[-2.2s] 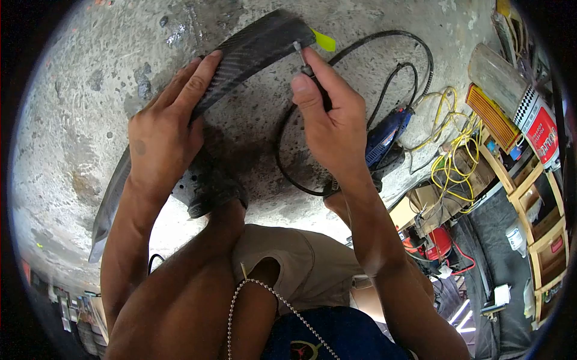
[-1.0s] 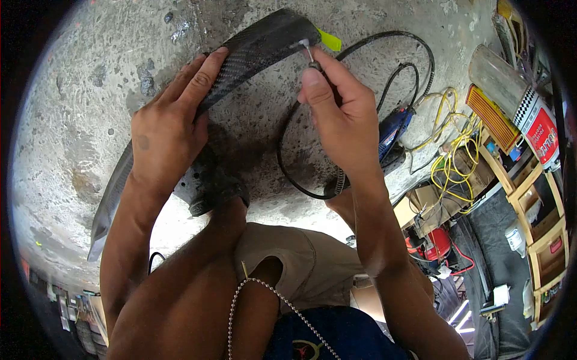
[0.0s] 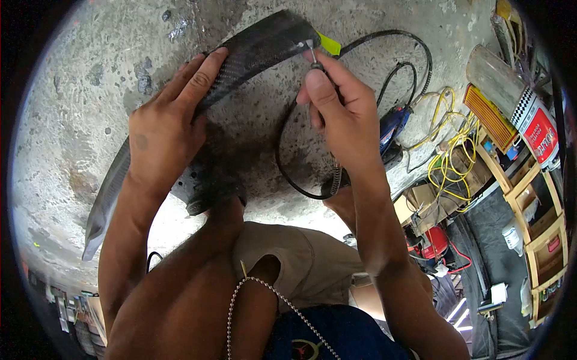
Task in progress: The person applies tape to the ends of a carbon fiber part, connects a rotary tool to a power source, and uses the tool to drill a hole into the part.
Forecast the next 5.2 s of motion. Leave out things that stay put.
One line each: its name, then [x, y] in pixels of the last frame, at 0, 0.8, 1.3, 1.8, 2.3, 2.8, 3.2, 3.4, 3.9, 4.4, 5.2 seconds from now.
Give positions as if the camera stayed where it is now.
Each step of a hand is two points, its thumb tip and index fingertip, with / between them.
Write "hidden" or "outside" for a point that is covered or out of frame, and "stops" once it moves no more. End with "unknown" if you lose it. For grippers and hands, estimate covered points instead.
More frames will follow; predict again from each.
black rotary tool handpiece with flexible shaft: [332, 86] [325, 85] [334, 89] [331, 86] [331, 87] [332, 86] [332, 87] [342, 92] [312, 107] [321, 101] [319, 94]
right hand: [307, 75]/[306, 58] [298, 77]/[300, 62] [309, 80]/[308, 62] [303, 75]/[306, 52] [304, 78]/[306, 66] [306, 76]/[306, 55] [305, 76]/[305, 56] [317, 82]/[315, 59] [288, 106]/[292, 59] [315, 74]/[302, 58] [307, 72]/[302, 59]

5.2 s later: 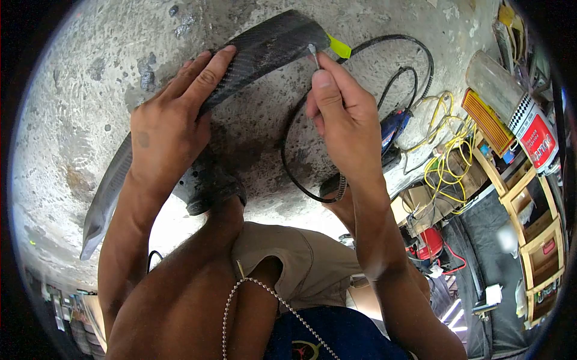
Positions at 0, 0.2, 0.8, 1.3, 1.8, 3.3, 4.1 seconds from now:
right hand: [316, 75]/[310, 61] [314, 75]/[310, 62] [321, 73]/[309, 62] [312, 71]/[309, 61] [317, 74]/[310, 61] [329, 85]/[323, 59] [323, 78]/[315, 68]

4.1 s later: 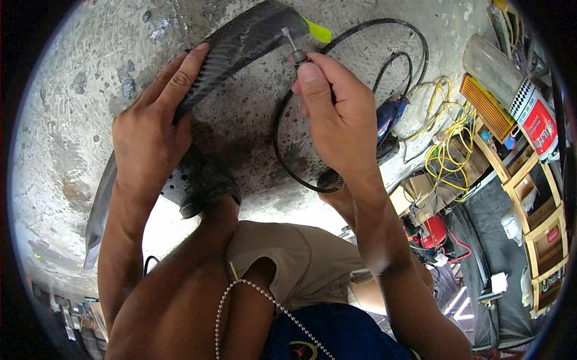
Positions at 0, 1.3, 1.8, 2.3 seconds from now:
curved carbon fiber part: [215, 63] [137, 208] [123, 221] [113, 219]
black rotary tool handpiece with flexible shaft: [316, 82] [426, 185] [416, 216] [420, 219]
left hand: [176, 105]/[210, 45] [127, 215]/[96, 170] [110, 224]/[78, 197] [103, 223]/[74, 199]
right hand: [304, 68]/[296, 58] [342, 187]/[420, 126] [294, 230]/[410, 148] [288, 232]/[410, 131]

